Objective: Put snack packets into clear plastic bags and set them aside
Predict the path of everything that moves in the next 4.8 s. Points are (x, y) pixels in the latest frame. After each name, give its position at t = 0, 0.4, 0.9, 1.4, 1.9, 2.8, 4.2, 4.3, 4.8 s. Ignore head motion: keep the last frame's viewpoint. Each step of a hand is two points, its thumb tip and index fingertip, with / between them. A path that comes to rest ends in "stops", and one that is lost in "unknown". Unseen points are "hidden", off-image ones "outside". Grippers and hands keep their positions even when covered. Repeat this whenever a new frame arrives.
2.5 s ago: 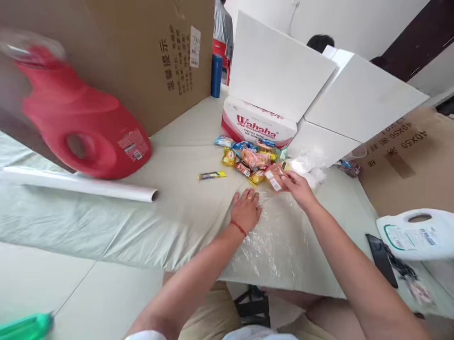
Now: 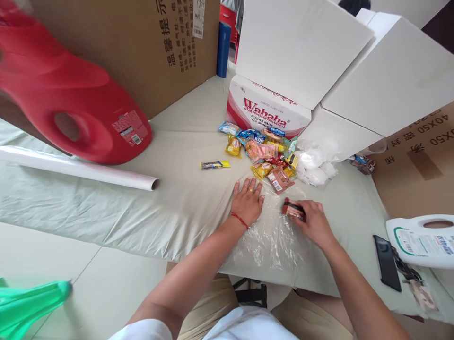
dark red and black snack packet: (294, 211) (288, 259) (292, 229) (267, 221) stops
blue snack packet: (252, 134) (252, 134) (252, 134) (252, 134) (245, 136) (276, 221) (272, 218) (276, 218) (271, 220)
right hand: (296, 216)/(295, 205) (293, 271)/(288, 255) (289, 236)/(288, 221) (274, 189)/(271, 188) (247, 131)/(247, 132) (281, 221)/(279, 208) (273, 226)/(271, 209) (276, 224)/(273, 209) (274, 216)/(268, 213)

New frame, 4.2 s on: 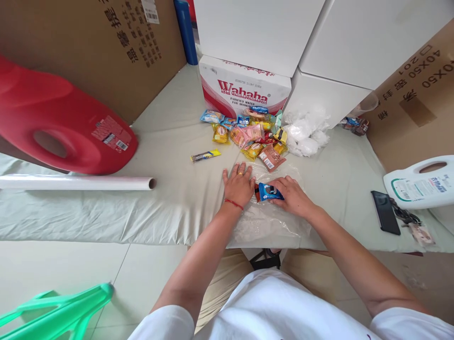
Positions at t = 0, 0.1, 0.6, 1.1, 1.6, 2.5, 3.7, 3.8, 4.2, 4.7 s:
blue snack packet: (270, 193) (272, 192) (266, 194) (268, 192) (265, 194) (286, 196) stops
left hand: (254, 177)/(253, 167) (253, 176)/(252, 167) (256, 176)/(252, 166) (253, 176)/(252, 165) (251, 176)/(251, 166) (250, 173)/(249, 164) (237, 241)/(242, 216) (238, 244)/(243, 218) (233, 224)/(242, 215) (226, 240)/(236, 237)
right hand: (271, 199)/(267, 185) (273, 196)/(268, 184) (269, 189)/(264, 189) (267, 198)/(262, 183) (266, 202)/(262, 185) (290, 239)/(287, 240) (299, 243)/(293, 241) (302, 241)/(295, 243) (308, 235)/(304, 236) (315, 241)/(311, 244)

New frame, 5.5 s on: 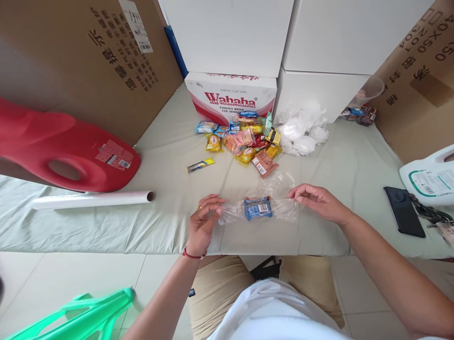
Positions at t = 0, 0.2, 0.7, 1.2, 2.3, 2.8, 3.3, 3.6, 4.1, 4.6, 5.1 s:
clear plastic bag: (259, 205) (259, 205) (259, 204) (263, 202) (255, 196) (254, 193) (255, 196) (263, 197) (263, 205) (270, 202) (270, 214)
left hand: (221, 210)/(224, 211) (221, 204)/(224, 208) (221, 203)/(222, 204) (222, 201)/(222, 205) (242, 184)/(237, 186) (240, 162)/(235, 164) (249, 176)/(250, 179) (255, 194)/(252, 198) (249, 220)/(257, 213) (244, 216)/(257, 212) (246, 215)/(256, 212)
right hand: (296, 198)/(295, 201) (293, 198)/(295, 201) (292, 193)/(288, 194) (256, 234)/(244, 220) (253, 224)/(249, 204) (252, 223)/(248, 203) (257, 220)/(249, 208) (258, 221)/(249, 206) (279, 192)/(274, 190) (281, 182)/(281, 184) (327, 202)/(319, 204)

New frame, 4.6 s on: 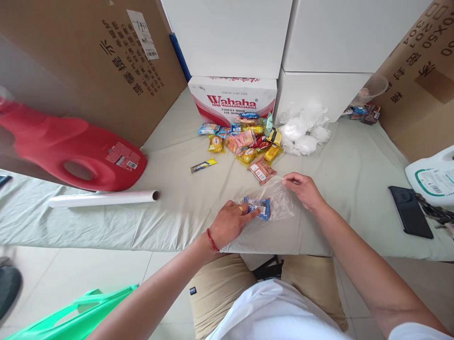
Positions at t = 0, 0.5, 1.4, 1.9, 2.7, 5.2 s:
blue snack packet: (258, 208) (259, 209) (251, 207) (260, 208) (261, 211) (355, 126)
clear plastic bag: (271, 201) (272, 213) (254, 207) (266, 206) (266, 210) (354, 126)
left hand: (246, 215)/(258, 211) (247, 214)/(258, 211) (235, 205)/(231, 205) (264, 211)/(268, 207) (241, 220)/(245, 213) unknown
right hand: (281, 182)/(282, 183) (328, 202)/(320, 204) (260, 216)/(249, 212) (262, 216)/(249, 214) (271, 217)/(257, 212) (360, 129)/(363, 127)

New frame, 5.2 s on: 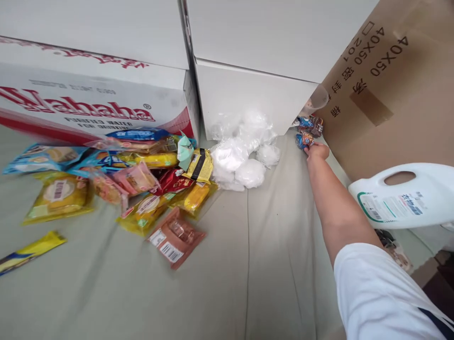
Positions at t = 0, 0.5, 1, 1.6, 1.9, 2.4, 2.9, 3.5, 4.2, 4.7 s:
blue snack packet: (304, 141) (304, 136) (304, 131) stops
clear plastic bag: (304, 141) (304, 136) (304, 131) stops
clear plastic bag: (230, 154) (230, 154) (230, 154) (234, 158) (232, 155) (241, 227) outside outside outside outside

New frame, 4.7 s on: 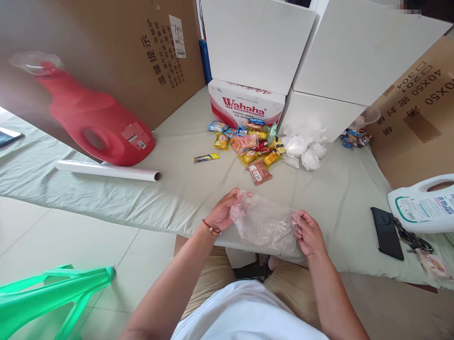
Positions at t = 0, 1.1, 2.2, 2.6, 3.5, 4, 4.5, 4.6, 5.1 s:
clear plastic bag: (265, 223) (275, 215) (272, 226) (255, 223) (264, 200) (263, 206) (264, 208) (256, 208) (263, 210)
left hand: (244, 199)/(242, 198) (251, 196)/(249, 184) (256, 210)/(250, 211) (232, 196)/(234, 201) (229, 179)/(226, 176) (227, 202)/(235, 205) (228, 212)/(222, 210) (225, 211)/(223, 210) (225, 199)/(234, 197)
right hand: (293, 213)/(296, 217) (302, 220)/(301, 215) (251, 212)/(254, 215) (255, 208)/(262, 211) (293, 190)/(292, 183) (284, 221)/(278, 223) (300, 214)/(291, 214) (274, 217)/(262, 213) (212, 245)/(214, 225)

